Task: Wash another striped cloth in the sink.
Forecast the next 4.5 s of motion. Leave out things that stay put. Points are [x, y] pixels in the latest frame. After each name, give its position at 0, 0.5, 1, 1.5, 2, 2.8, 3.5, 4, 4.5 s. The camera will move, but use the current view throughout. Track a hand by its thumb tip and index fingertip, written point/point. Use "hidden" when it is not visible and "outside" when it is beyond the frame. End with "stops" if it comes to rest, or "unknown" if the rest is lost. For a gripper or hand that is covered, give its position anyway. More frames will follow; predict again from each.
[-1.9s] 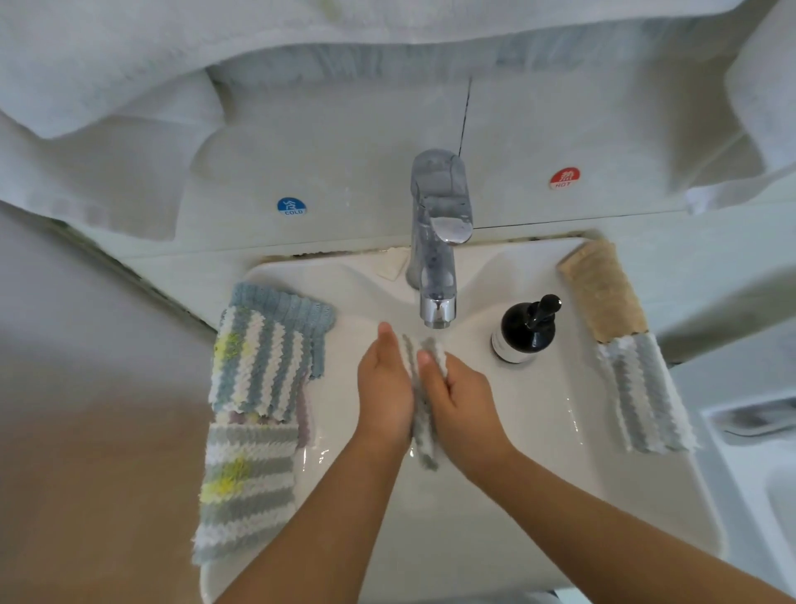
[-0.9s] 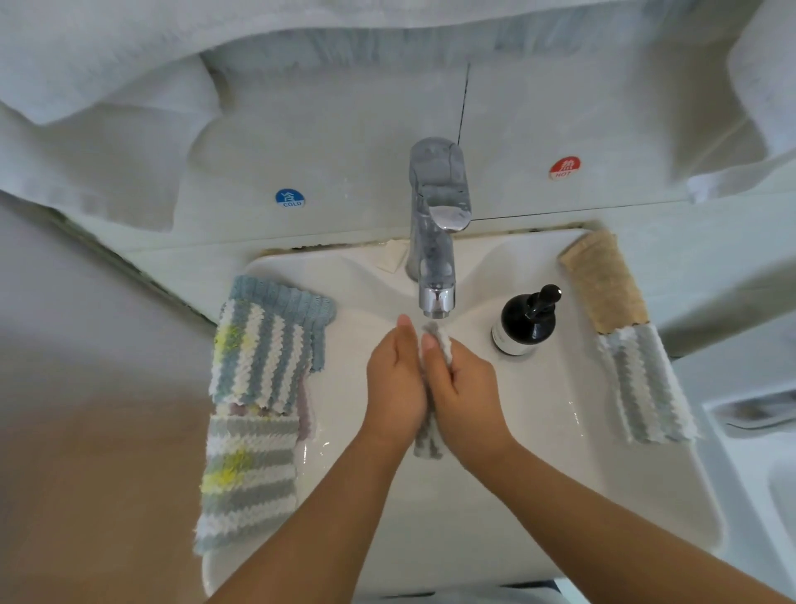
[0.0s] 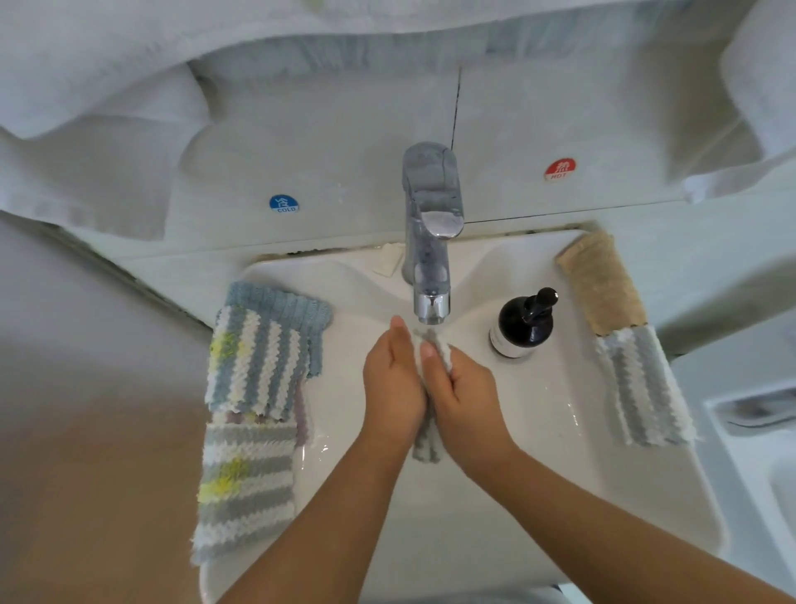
gray and white striped cloth: [428, 399] [439, 396] [422, 393] [391, 393] [410, 379] [423, 383] [414, 412] [428, 392] [439, 390]
left hand: [397, 319]/[429, 356] [413, 337]/[444, 369] [382, 320]/[413, 351] [397, 381]/[406, 355] [390, 350]/[416, 369] [386, 329]/[416, 345] [382, 318]/[406, 366] [403, 328]/[426, 373] [416, 331]/[439, 372]
right hand: [428, 343]/[429, 386] [434, 313]/[441, 353] [443, 335]/[460, 376] [435, 331]/[412, 351] [424, 324]/[407, 342] [457, 323]/[443, 354] [416, 349]/[422, 393] [425, 325]/[421, 369] [434, 319]/[430, 364]

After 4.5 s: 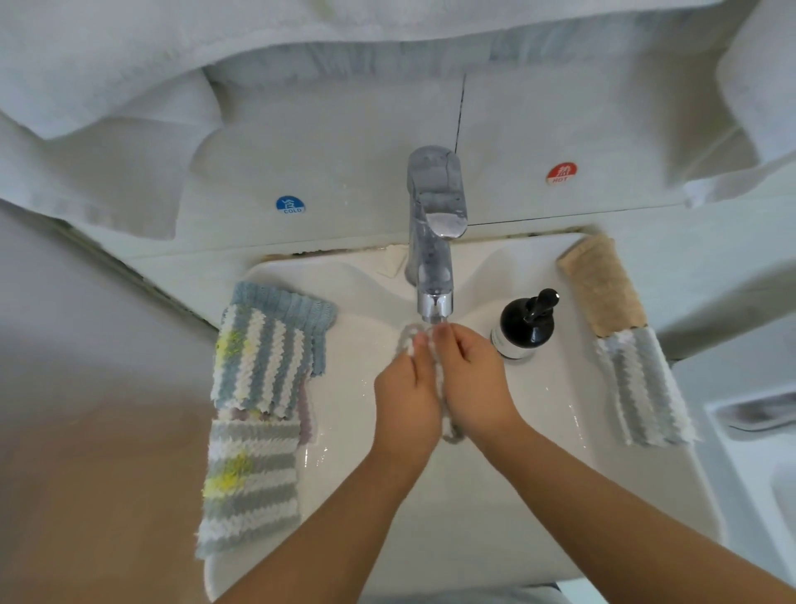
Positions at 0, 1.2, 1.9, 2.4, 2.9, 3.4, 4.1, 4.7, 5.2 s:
gray and white striped cloth: [442, 389] [446, 388] [441, 390] [444, 393] [412, 375] [417, 415] [420, 390] [436, 393] [432, 389]
left hand: [419, 330]/[442, 371] [425, 330]/[447, 369] [416, 325]/[441, 358] [419, 327]/[445, 357] [391, 323]/[407, 344] [414, 378]/[423, 373] [384, 322]/[387, 375] [417, 327]/[442, 357] [409, 330]/[433, 364]
right hand: [437, 319]/[433, 363] [438, 318]/[436, 359] [437, 326]/[431, 365] [435, 327]/[427, 363] [466, 364]/[456, 367] [417, 352]/[405, 377] [442, 318]/[439, 365] [440, 321]/[429, 358] [430, 322]/[423, 361]

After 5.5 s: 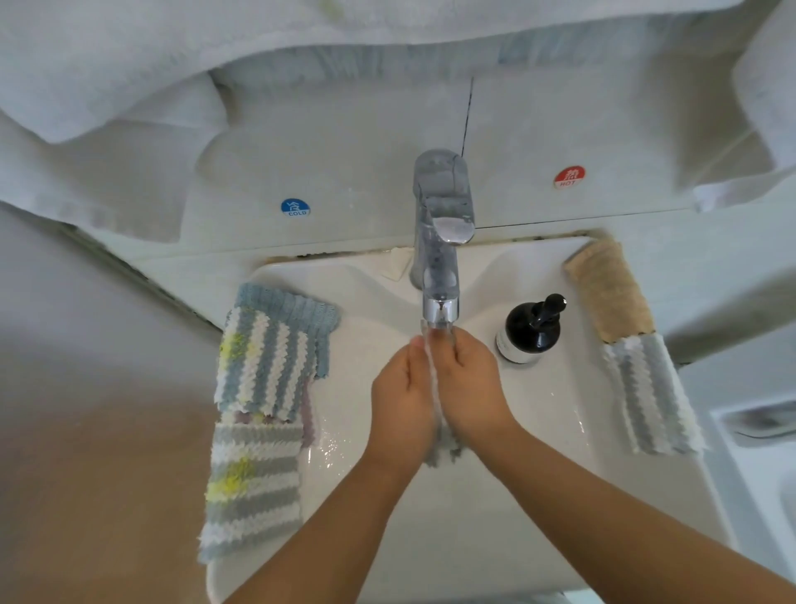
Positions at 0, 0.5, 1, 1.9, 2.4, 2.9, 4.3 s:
gray and white striped cloth: [437, 396] [423, 398] [435, 399] [431, 399] [443, 400] [403, 379] [426, 377]
left hand: [415, 336]/[440, 369] [392, 320]/[423, 350] [412, 334]/[437, 366] [408, 330]/[439, 361] [422, 332]/[450, 365] [384, 318]/[409, 351] [389, 344]/[408, 350]
right hand: [433, 323]/[425, 362] [420, 350]/[418, 391] [433, 332]/[431, 372] [427, 337]/[426, 374] [441, 322]/[439, 360] [397, 377]/[408, 422] [465, 318]/[453, 356]

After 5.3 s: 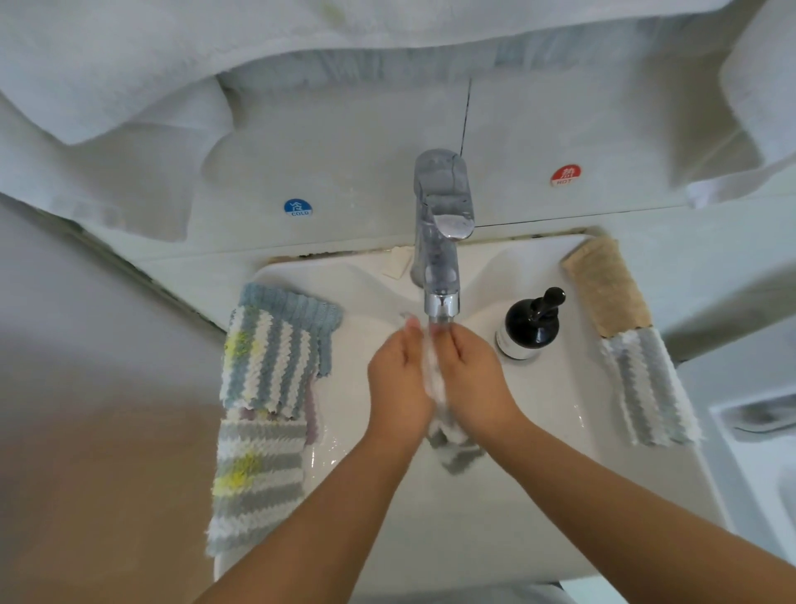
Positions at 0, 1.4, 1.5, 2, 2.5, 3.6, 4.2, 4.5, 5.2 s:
gray and white striped cloth: [437, 391] [444, 387] [446, 388] [439, 384] [429, 382] [421, 408] [428, 370] [433, 382] [434, 380]
left hand: [408, 316]/[435, 352] [425, 319]/[448, 352] [426, 319]/[449, 349] [423, 316]/[446, 344] [402, 302]/[429, 340] [431, 351]/[439, 329] [378, 323]/[401, 347] [424, 313]/[438, 356] [404, 308]/[435, 341]
right hand: [434, 321]/[422, 353] [443, 314]/[436, 347] [445, 315]/[441, 350] [440, 320]/[434, 353] [428, 336]/[428, 372] [416, 351]/[399, 353] [471, 313]/[480, 350] [440, 319]/[422, 344] [434, 325]/[420, 349]

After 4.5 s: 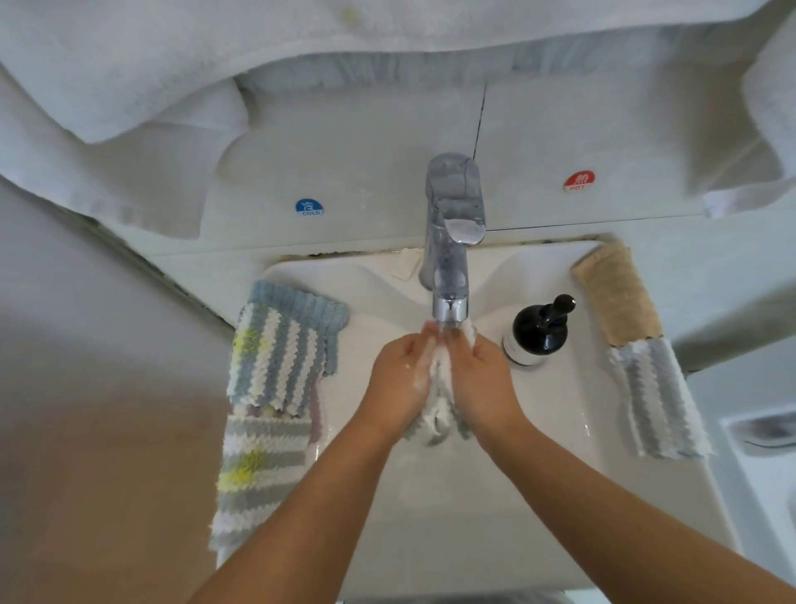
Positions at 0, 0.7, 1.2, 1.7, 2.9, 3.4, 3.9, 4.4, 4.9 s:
gray and white striped cloth: [439, 386] [440, 385] [440, 376] [454, 386] [435, 394] [425, 394] [426, 400] [429, 391] [449, 387]
left hand: [432, 317]/[445, 360] [412, 311]/[442, 345] [414, 309]/[441, 337] [433, 335]/[458, 360] [397, 319]/[424, 347] [379, 414]/[395, 360] [398, 436]/[437, 363] [422, 424]/[430, 336] [448, 421]/[451, 335]
right hand: [447, 323]/[428, 348] [441, 330]/[426, 353] [438, 326]/[430, 354] [455, 318]/[444, 342] [462, 344]/[439, 370] [449, 333]/[468, 356] [483, 327]/[473, 312] [468, 214]/[453, 253] [482, 205]/[444, 224]

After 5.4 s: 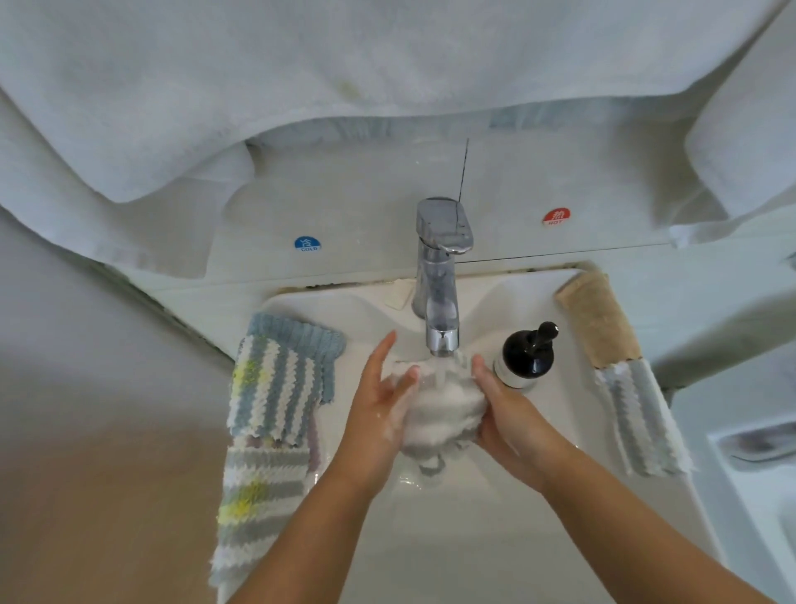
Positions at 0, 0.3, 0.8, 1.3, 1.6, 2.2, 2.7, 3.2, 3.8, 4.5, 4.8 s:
gray and white striped cloth: [439, 408] [443, 419] [438, 406] [440, 434] [440, 435] [434, 431] [451, 434] [458, 429] [431, 405] stops
left hand: [423, 372]/[404, 335] [426, 381]/[452, 409] [420, 355]/[435, 382] [418, 352]/[434, 380] [414, 344]/[433, 377] [408, 337]/[433, 379] [417, 349]/[435, 377] [432, 352]/[452, 379] [415, 355]/[423, 365] [400, 386]/[384, 417] [393, 341]/[402, 380]
right hand: [469, 355]/[430, 376] [451, 355]/[433, 369] [443, 362]/[456, 390] [428, 359]/[439, 402] [429, 364]/[440, 401] [424, 360]/[427, 399] [438, 358]/[438, 386] [450, 351]/[455, 381] [464, 387]/[463, 387] [464, 337]/[437, 355] [456, 344]/[442, 373]

